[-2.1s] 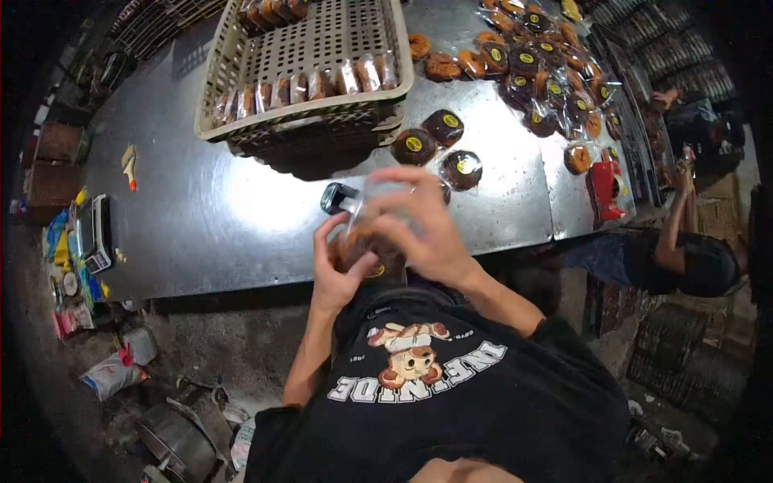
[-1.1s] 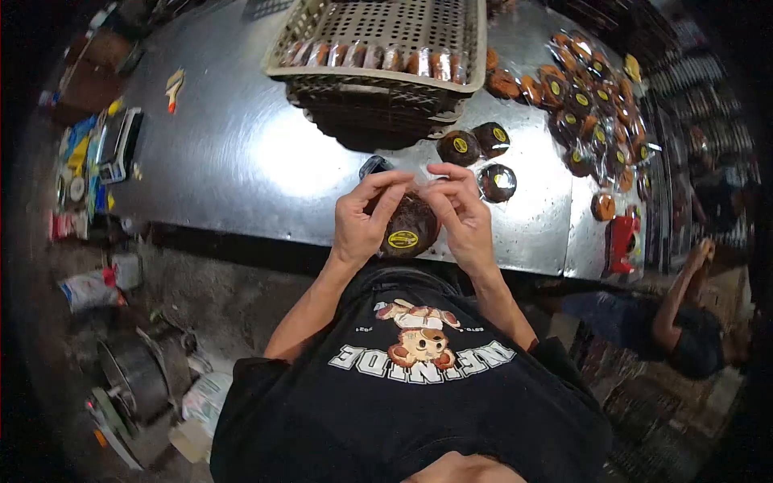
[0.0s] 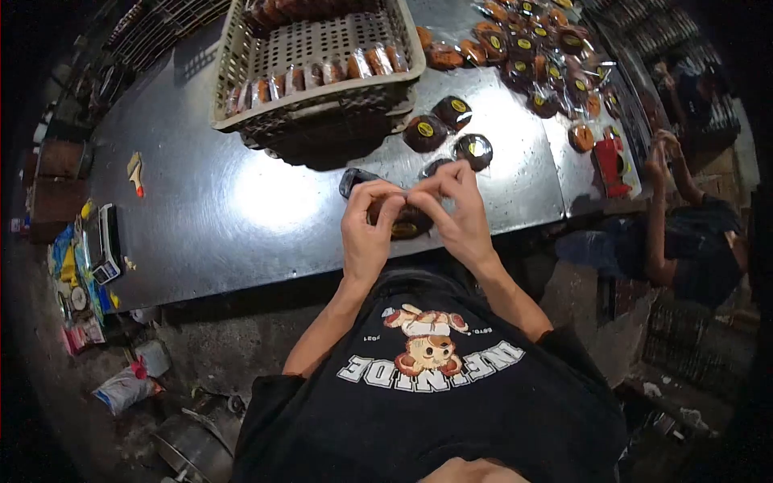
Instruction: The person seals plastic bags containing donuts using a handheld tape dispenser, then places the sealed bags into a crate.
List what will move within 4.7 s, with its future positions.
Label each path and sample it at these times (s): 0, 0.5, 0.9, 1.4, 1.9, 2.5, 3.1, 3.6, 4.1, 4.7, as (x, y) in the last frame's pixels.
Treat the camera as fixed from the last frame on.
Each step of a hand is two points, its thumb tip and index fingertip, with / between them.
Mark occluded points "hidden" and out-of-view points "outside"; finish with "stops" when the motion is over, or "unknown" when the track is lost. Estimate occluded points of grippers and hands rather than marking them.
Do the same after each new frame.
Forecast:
black tape dispenser: (358, 182) (358, 182) (375, 191) (383, 195) (374, 190) stops
bagged chocolate donut: (405, 217) (408, 219) (370, 224) (368, 221) (356, 216) (394, 230) (439, 219) (467, 211) (460, 185) (427, 149)
bagged chocolate donut: (436, 170) (436, 170) (436, 170) (436, 170) (436, 170) (436, 170) (468, 169) (437, 194) (435, 197) (440, 146)
bagged chocolate donut: (424, 133) (424, 133) (424, 133) (424, 133) (424, 133) (424, 133) (424, 133) (424, 133) (469, 167) (452, 147)
left hand: (400, 197)/(393, 193) (393, 205)/(394, 211) (356, 199)/(351, 185) (360, 198)/(355, 185) (342, 193)/(344, 203) (377, 201)/(376, 206) (434, 210)/(416, 185) (421, 201)/(431, 186) (409, 196)/(422, 178) (444, 147)/(430, 134)
right hand: (414, 200)/(420, 194) (416, 188)/(414, 191) (399, 203)/(399, 188) (429, 216)/(433, 215) (354, 204)/(348, 199) (393, 247)/(401, 219) (466, 190)/(477, 154) (489, 137)/(457, 108) (477, 171)/(468, 153) (448, 168)/(465, 126)

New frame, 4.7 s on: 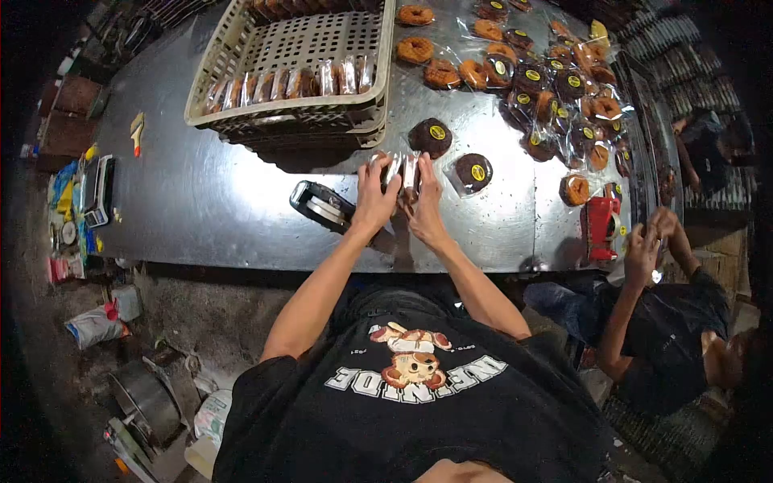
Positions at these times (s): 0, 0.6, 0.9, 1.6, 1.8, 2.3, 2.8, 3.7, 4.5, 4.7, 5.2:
bagged chocolate donut: (379, 176) (370, 169) (366, 167) (385, 170) (391, 171) (380, 169) (378, 167) (219, 66) (215, 64) hidden hidden
bagged chocolate donut: (394, 175) (387, 170) (385, 169) (400, 171) (407, 171) (393, 170) (392, 170) (245, 59) (229, 56) hidden hidden
bagged chocolate donut: (411, 178) (403, 170) (402, 168) (411, 172) (417, 173) (405, 170) (404, 172) (262, 56) hidden hidden hidden
bagged chocolate donut: (430, 138) (428, 136) (443, 136) (423, 177) (424, 174) (419, 170) (415, 173) (284, 53) hidden hidden hidden
bagged chocolate donut: (472, 173) (472, 173) (472, 173) (472, 173) (460, 166) (429, 173) (425, 177) (302, 55) (298, 60) (296, 59) (289, 57)
left hand: (397, 177)/(387, 160) (409, 181)/(378, 156) (408, 182)/(377, 154) (423, 182)/(385, 157) (430, 185)/(387, 158) (425, 183)/(389, 156) (415, 190)/(397, 154) (253, 59)/(242, 39) (268, 44)/(267, 23) (230, 74)/(261, 30) (480, 396)/(561, 343)
right hand: (400, 199)/(422, 160) (426, 147)/(446, 123) (431, 159)/(452, 125) (428, 197)/(428, 166) (455, 182)/(472, 151) (434, 178)/(442, 164) (421, 201)/(428, 162) (257, 43)/(282, 23) (279, 49)/(298, 47) (248, 50)/(259, 41) (405, 187)/(399, 181)

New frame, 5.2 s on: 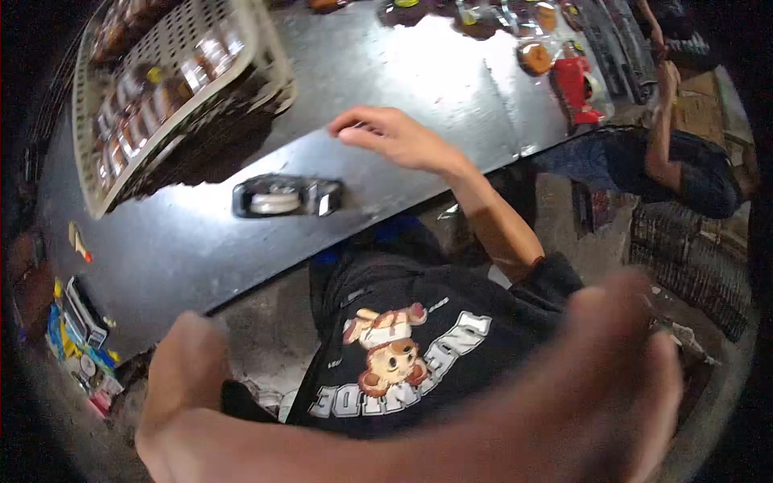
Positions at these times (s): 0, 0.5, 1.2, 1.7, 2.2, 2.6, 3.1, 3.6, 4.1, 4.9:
bagged chocolate donut: hidden hidden (334, 22) (334, 22) (339, 18) (328, 94) (315, 133) (330, 245) (345, 289) (313, 294)
left hand: (547, 446)/(641, 374) (348, 252)/(343, 241) (353, 216)/(352, 213) (376, 207)/(372, 198) (386, 209)/(379, 189) (332, 258)/(329, 236) (235, 282)/(235, 262) (349, 235)/(321, 174) (375, 266)/(288, 221) (321, 311)/(239, 258)
right hand: (343, 140)/(333, 135) outside outside outside (361, 25)/outside (370, 43)/(389, 30) (333, 133)/(336, 106) (301, 255)/(257, 269) (358, 332)/(352, 311) (360, 224)/(344, 163)

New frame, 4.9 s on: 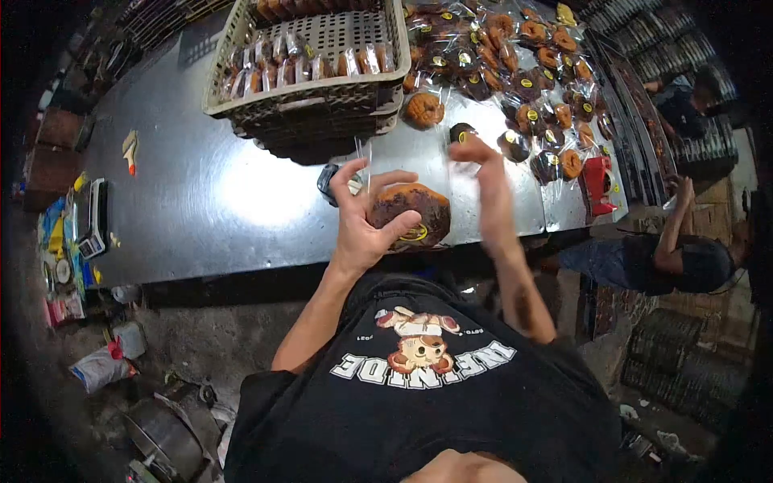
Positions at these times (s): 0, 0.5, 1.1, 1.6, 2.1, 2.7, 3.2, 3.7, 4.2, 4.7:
bagged chocolate donut: (411, 215) (426, 210) (416, 229) (418, 214) (419, 214) (342, 237) (327, 210) (360, 203) (408, 214) (433, 168)
left hand: (421, 219)/(372, 164) (410, 208)/(409, 183) (409, 207)/(400, 180) (409, 202)/(410, 203) (419, 213)/(410, 205) (316, 229)/(322, 230) (298, 197)/(305, 200) (347, 186)/(348, 193) (400, 192)/(395, 197) (385, 213)/(388, 208)
right hand: (467, 170)/(468, 136) (452, 201)/(445, 170) (430, 202)/(433, 188) (423, 202)/(423, 186) (432, 206)/(438, 204) (380, 190)/(384, 184) (407, 213)/(411, 208) (367, 200)/(362, 198) (409, 230)/(416, 201) (486, 150)/(500, 159)

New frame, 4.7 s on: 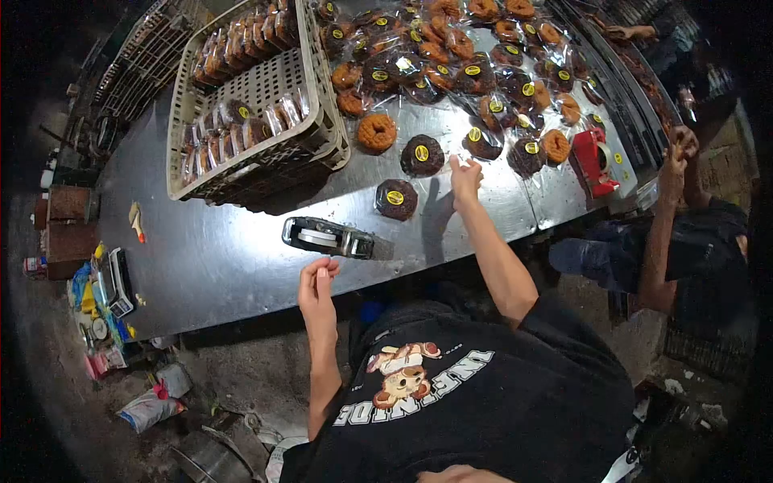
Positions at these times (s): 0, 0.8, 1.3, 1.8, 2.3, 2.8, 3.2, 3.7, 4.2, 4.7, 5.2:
black tape dispenser: (327, 238) (327, 238) (327, 238) (327, 238) (327, 238) (327, 238) (327, 238) (327, 238) (320, 237) (305, 231) (305, 231)
bagged chocolate donut: (422, 155) (377, 226) (360, 247) (357, 262) (344, 263) (353, 258) (340, 266) (314, 275) (312, 262) (294, 254) (352, 256)
left hand: (321, 269)/(328, 260) (375, 253)/(329, 201) (326, 259)/(284, 209) (316, 273)/(321, 249) (306, 261)/(314, 246) (322, 246)/(328, 241) (327, 274)/(319, 261) (283, 273)/(285, 268) (294, 246)/(294, 230) (270, 240)/(260, 227) (347, 240)/(333, 222)
right hand: (447, 158)/(470, 163) (326, 238)/(332, 214) (364, 233)/(382, 183) (355, 257)/(343, 244) (321, 252)/(312, 245) (333, 249)/(328, 235) (335, 267)/(336, 255) (314, 244)/(319, 242) (353, 252)/(352, 238) (314, 268)/(313, 265) (364, 264)/(369, 235)

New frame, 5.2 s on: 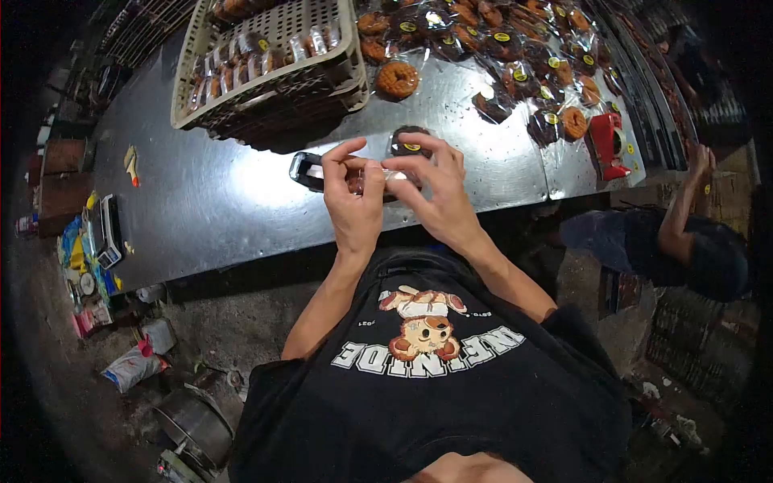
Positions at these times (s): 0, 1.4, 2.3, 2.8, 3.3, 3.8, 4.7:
bagged chocolate donut: (377, 181) hidden (394, 185) stops
bagged chocolate donut: (493, 105) (427, 184) (342, 192) (344, 173) (373, 191) (370, 178) (364, 176)
left hand: (374, 163)/(360, 143) (474, 203)/(392, 145) (312, 199)/(267, 158) (293, 185)/(276, 160) (334, 181)/(331, 164) (333, 177)/(330, 174) (317, 172)/(322, 161)
right hand: (389, 191)/(398, 162) (479, 154)/(470, 142) (313, 161)/(306, 124) (313, 176)/(318, 134) (367, 171)/(362, 166) (350, 168)/(346, 162) (343, 161)/(358, 171)

